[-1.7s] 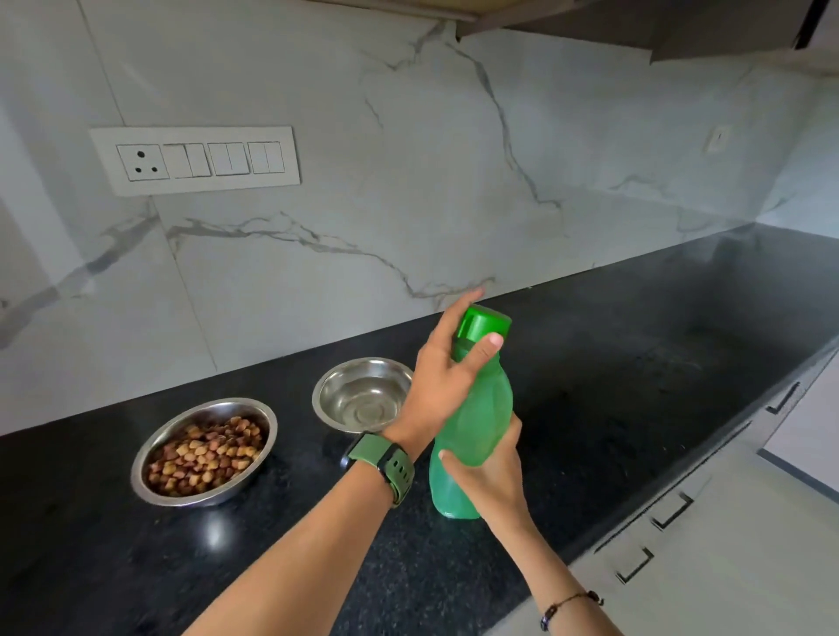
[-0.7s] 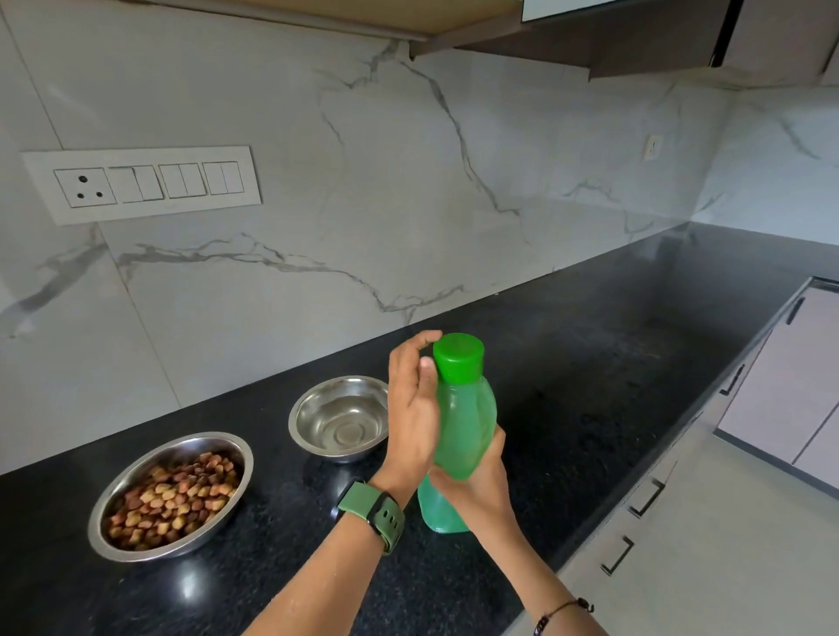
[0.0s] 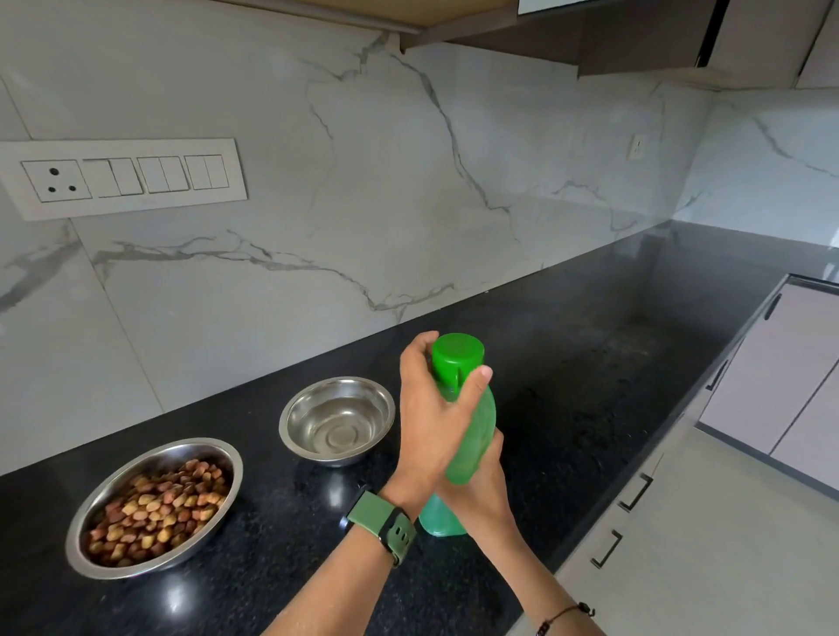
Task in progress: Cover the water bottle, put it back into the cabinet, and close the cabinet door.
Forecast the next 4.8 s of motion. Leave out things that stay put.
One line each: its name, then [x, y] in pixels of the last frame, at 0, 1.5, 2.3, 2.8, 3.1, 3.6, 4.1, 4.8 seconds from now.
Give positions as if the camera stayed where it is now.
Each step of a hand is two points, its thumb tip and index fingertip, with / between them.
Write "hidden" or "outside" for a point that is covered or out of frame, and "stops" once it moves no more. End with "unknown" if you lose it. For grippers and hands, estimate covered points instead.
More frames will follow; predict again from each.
green plastic water bottle: [469, 441] [469, 442] [466, 441] [477, 441] [478, 441] [462, 445] [464, 448] [444, 454]
left hand: [491, 367]/[444, 333] [454, 363]/[439, 328] [441, 368]/[421, 330] [475, 368]/[430, 326] [491, 369]/[429, 329] [418, 355]/[413, 342] [503, 366]/[461, 342] [459, 390]/[483, 365]
right hand: [415, 474]/[469, 425] [414, 471]/[467, 423] [412, 474]/[466, 427] [416, 471]/[462, 428] [419, 468]/[453, 431] [418, 476]/[463, 426] [419, 477]/[462, 424] [432, 494]/[440, 425]

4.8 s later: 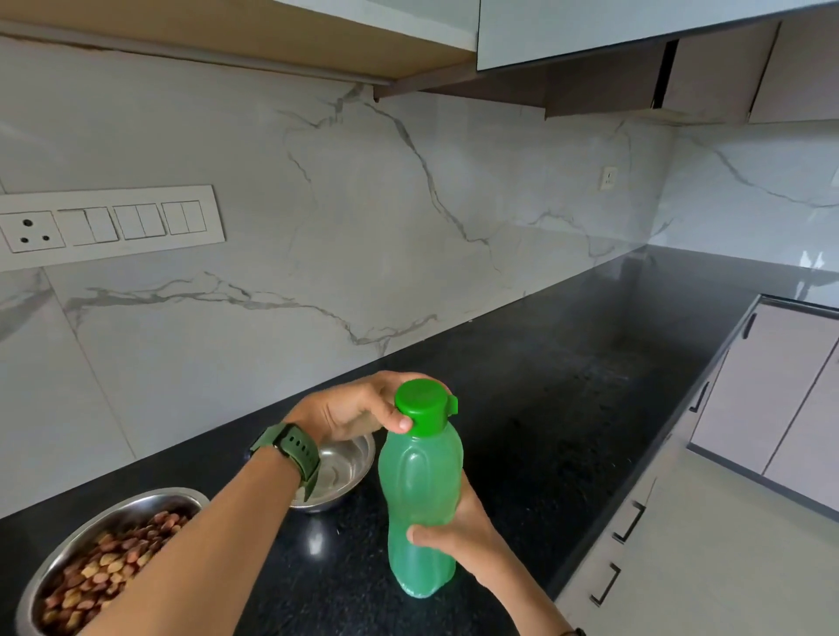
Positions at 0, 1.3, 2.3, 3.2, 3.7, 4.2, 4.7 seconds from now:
green plastic water bottle: [421, 496] [426, 500] [408, 501] [410, 308] outside outside outside
green bottle cap: [423, 405] [418, 416] [379, 419] [374, 91] outside outside outside
left hand: [424, 433]/[454, 404] [442, 398]/[443, 405] [404, 443]/[406, 400] [418, 227]/[390, 189] outside outside outside
right hand: [408, 540]/[417, 465] [417, 548]/[405, 487] [402, 553]/[394, 478] [393, 339]/[388, 267] outside outside outside

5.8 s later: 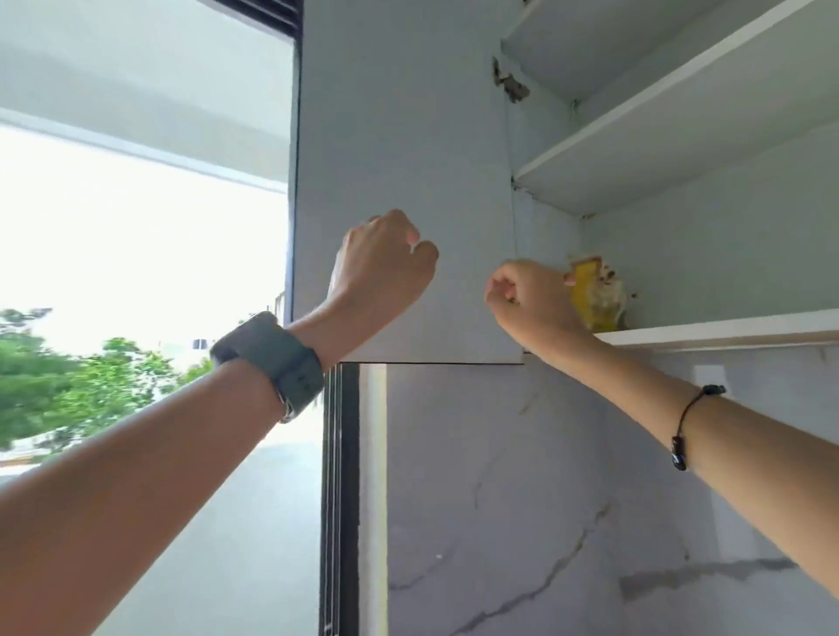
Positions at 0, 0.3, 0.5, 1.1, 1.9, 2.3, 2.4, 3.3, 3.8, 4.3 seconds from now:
cabinet door with WS 19 label: [404, 164] [404, 164] [413, 175] [473, 158] [650, 193] [623, 217] [615, 224] [782, 160] stops
left hand: [417, 232]/[413, 227] [307, 221]/[295, 205] [313, 259]/[300, 263] [475, 209]/[452, 211] outside/[754, 164] outside/[799, 182] outside/[807, 184] unknown
right hand: [493, 287]/[488, 294] [351, 337]/[336, 322] [319, 367]/[289, 355] [426, 332]/[426, 339] outside/[811, 314] outside outside unknown

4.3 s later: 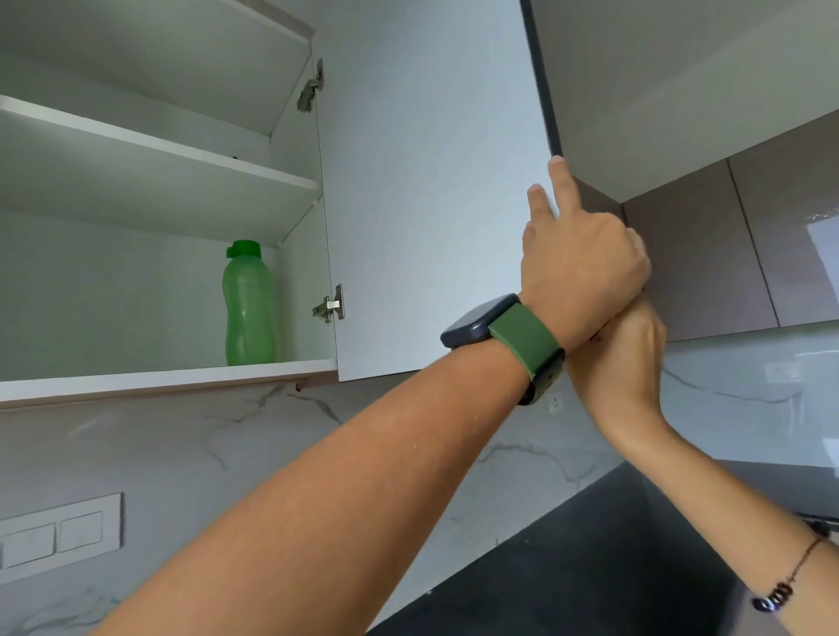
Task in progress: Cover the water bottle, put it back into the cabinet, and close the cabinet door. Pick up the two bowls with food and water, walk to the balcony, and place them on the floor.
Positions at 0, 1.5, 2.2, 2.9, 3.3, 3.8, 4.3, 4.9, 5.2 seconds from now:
cabinet door with instruction sheet: [439, 184] [159, 239] [161, 280] [172, 384] hidden hidden hidden hidden hidden
left hand: [609, 228]/[597, 267] outside outside outside outside outside outside outside outside
right hand: [580, 313]/[577, 317] outside outside outside/[46, 608] outside outside outside outside outside

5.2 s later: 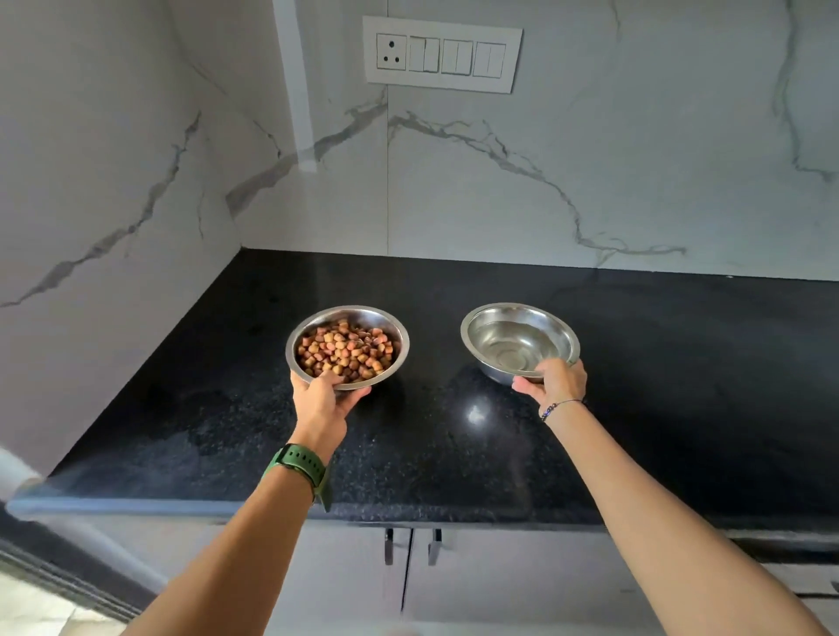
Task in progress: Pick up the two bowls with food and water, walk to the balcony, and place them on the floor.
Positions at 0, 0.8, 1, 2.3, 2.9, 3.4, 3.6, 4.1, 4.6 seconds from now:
steel bowl of pet food: [347, 349] outside hidden hidden hidden hidden outside outside outside
steel bowl of water: [519, 344] [310, 575] outside outside outside outside outside outside outside
left hand: [342, 376]/[313, 354] outside unknown
right hand: [532, 373]/[553, 352] [370, 570]/[374, 491] outside/[196, 609] outside outside outside outside outside outside

